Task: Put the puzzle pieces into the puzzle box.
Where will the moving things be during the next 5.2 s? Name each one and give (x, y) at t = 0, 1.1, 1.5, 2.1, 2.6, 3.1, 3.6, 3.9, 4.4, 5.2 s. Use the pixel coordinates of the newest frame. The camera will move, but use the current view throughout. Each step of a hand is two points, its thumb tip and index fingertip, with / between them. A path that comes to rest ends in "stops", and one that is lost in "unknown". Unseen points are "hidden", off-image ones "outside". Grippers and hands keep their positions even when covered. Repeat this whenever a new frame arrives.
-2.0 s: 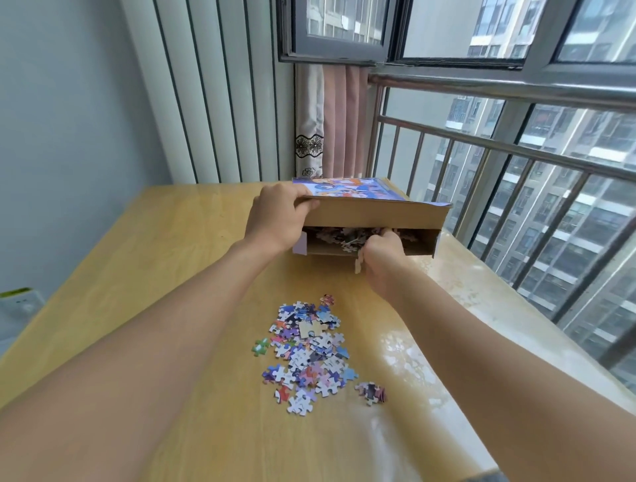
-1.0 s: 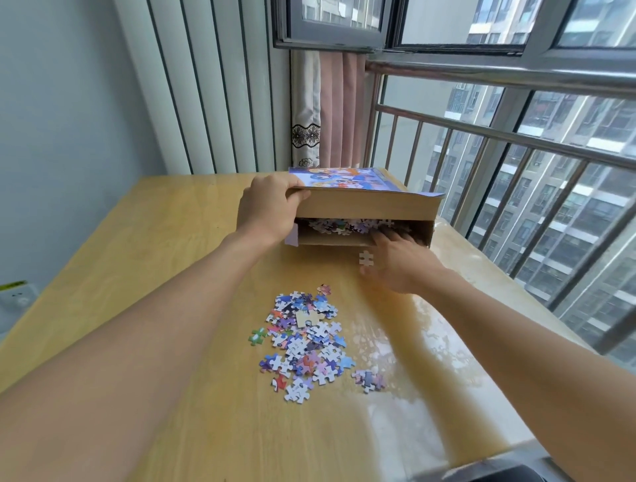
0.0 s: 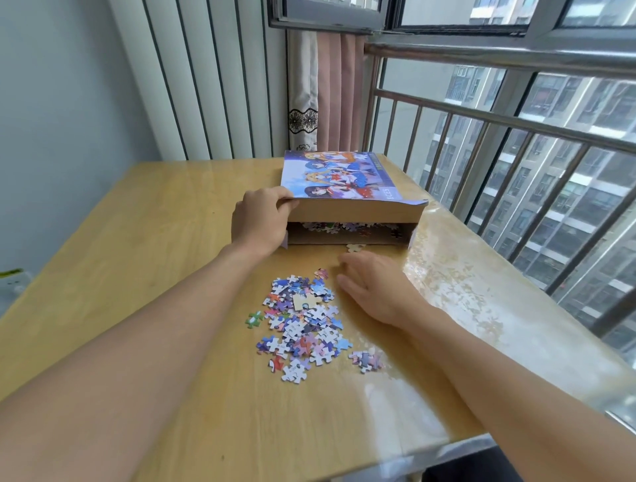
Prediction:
purple illustrated puzzle box: (344, 193) (333, 205) (333, 205) (333, 205) (333, 205) (333, 205) (333, 205) (333, 205) (333, 205) (351, 194)
handful of puzzle pieces: (303, 303) (296, 316) (303, 306) (309, 314) (303, 304) (293, 302) (306, 295) (316, 286) (335, 286) (355, 236)
pile of loose puzzle pieces: (301, 335) (298, 334) (310, 328) (308, 332) (318, 326) (314, 327) (303, 329) stops
left hand: (294, 196)/(293, 193) (284, 385)/(279, 276) (292, 319)/(290, 298) (289, 388)/(303, 283) (304, 332)/(300, 291) (301, 295)/(295, 284) (298, 299)/(303, 276) (312, 287)/(315, 254) (341, 290)/(330, 239) (304, 189)/(300, 194)
right hand: (341, 274)/(345, 261) (314, 340)/(314, 276) (315, 298)/(310, 282) (338, 360)/(333, 280) (307, 342)/(307, 285) (299, 329)/(293, 289) (310, 300)/(298, 286) (294, 282)/(296, 280) (319, 279)/(315, 275) (390, 207)/(361, 218)

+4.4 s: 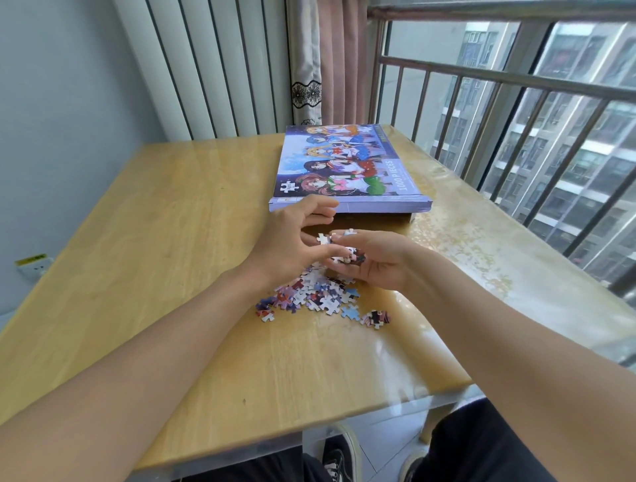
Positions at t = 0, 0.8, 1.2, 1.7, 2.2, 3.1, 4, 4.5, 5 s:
purple illustrated puzzle box: (341, 170) (357, 158) (357, 156) (358, 154) (358, 152) (350, 159) (340, 173) stops
handful of puzzle pieces: (344, 250) (363, 202) (357, 197) (362, 194) (360, 192) (352, 198) hidden hidden hidden
left hand: (350, 251)/(337, 202) (310, 155)/(306, 161) (312, 151)/(309, 155) (313, 145)/(311, 150) (312, 144)/(311, 147) (304, 154)/(302, 157) (287, 327)/(287, 256) (300, 273)/(310, 266) (308, 297)/(307, 271)
right hand: (328, 242)/(324, 240) (397, 170)/(368, 184) (373, 192)/(371, 177) (388, 212)/(380, 180) (394, 206)/(378, 183) (389, 235)/(382, 228) (340, 319)/(331, 254) (302, 337)/(319, 271) (316, 298)/(315, 269)

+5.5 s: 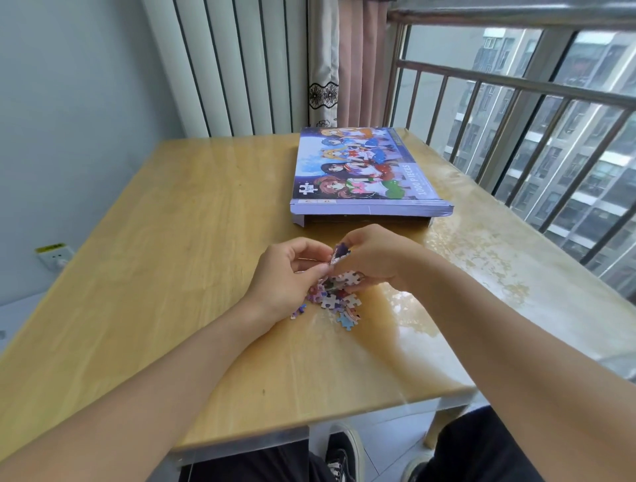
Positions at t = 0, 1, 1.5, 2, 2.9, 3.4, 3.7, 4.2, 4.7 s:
purple illustrated puzzle box: (362, 174) (368, 166) (374, 159) (370, 163) (368, 165) (369, 163) (369, 162) (373, 161) (387, 124)
handful of puzzle pieces: (339, 264) (381, 235) (377, 197) (372, 209) (368, 209) (370, 206) (363, 204) (371, 197) hidden
left hand: (327, 267)/(332, 255) (314, 178)/(318, 179) (326, 158)/(327, 160) (326, 172)/(328, 176) (321, 171)/(324, 172) (321, 168)/(324, 169) (322, 166)/(325, 167) (322, 161)/(325, 160) (321, 97)/(324, 97)
right hand: (329, 275)/(333, 261) (398, 215)/(375, 225) (429, 171)/(398, 163) (407, 232)/(390, 219) (385, 210)/(394, 208) (396, 231)/(390, 195) (381, 226)/(371, 205) (375, 219)/(398, 223) (413, 167)/(403, 169)

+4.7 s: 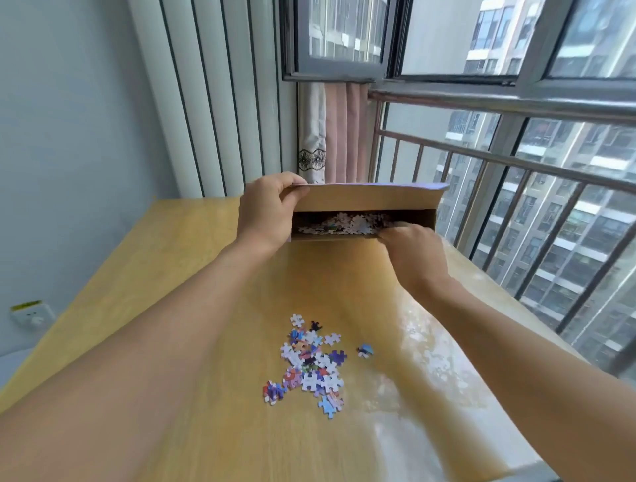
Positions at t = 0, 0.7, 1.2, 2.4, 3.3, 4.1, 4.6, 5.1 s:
purple illustrated puzzle box: (365, 208) (361, 205) (367, 207) (342, 253) stops
handful of puzzle pieces: hidden hidden hidden (311, 369) (304, 362) (297, 355) (266, 337) (253, 339)
pile of loose puzzle pieces: (311, 365) (311, 365) (311, 365) (314, 383) (314, 376) (313, 377) (307, 375) (302, 379)
left hand: (304, 186)/(307, 185) (294, 175)/(298, 176) (296, 182)/(299, 181) (321, 362)/(310, 308) (269, 319)/(287, 313) (271, 300)/(293, 305) (254, 312)/(276, 311) (251, 318)/(261, 311)
right hand: (391, 242)/(383, 244) (400, 255)/(388, 256) (409, 250)/(390, 251) (325, 368)/(320, 325) (292, 397)/(288, 351) (304, 344)/(305, 332) (301, 380)/(304, 336) (298, 380)/(292, 358)

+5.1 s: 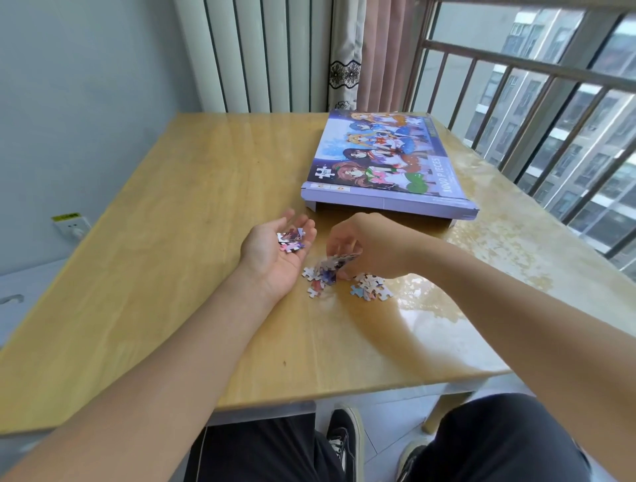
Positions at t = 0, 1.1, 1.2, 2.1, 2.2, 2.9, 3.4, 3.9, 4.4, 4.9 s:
handful of puzzle pieces: (291, 240) (304, 240) (304, 240) (307, 240) (307, 240) (308, 238) (297, 236) (301, 236) (291, 241) (290, 238)
left hand: (289, 219)/(299, 214) (304, 216)/(316, 213) (302, 216)/(314, 212) (301, 214)/(318, 210) (301, 214)/(318, 211) (298, 211)/(318, 209) (281, 215)/(303, 210) (285, 212)/(307, 209) (292, 218)/(299, 210) (280, 217)/(294, 209)
right hand: (336, 278)/(331, 258) (371, 257)/(369, 250) (370, 258)/(369, 251) (369, 263)/(368, 249) (370, 263)/(373, 251) (348, 233)/(350, 225) (348, 280)/(337, 259) (350, 280)/(345, 263) (306, 210)/(312, 206) (334, 281)/(330, 268)

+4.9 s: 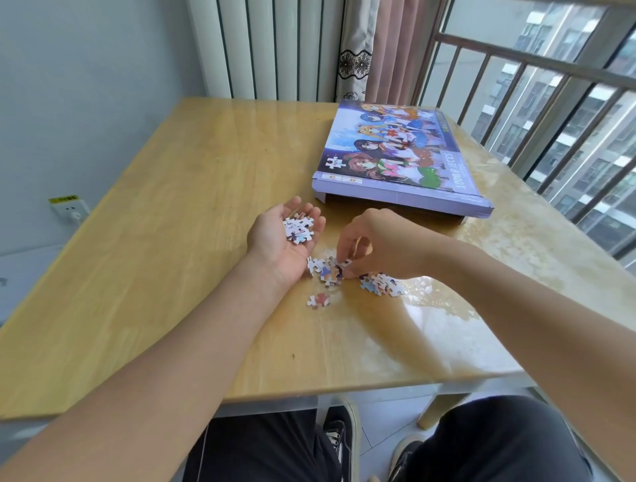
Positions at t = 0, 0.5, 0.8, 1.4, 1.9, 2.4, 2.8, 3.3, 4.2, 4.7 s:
right hand: (343, 275)/(340, 261) (325, 282)/(323, 259) (326, 280)/(327, 261) (309, 215)/(313, 201) (314, 268)/(316, 264) (324, 251)/(328, 233) (329, 285)/(331, 267) (318, 214)/(325, 200) (356, 274)/(353, 257) (335, 297)/(334, 268)

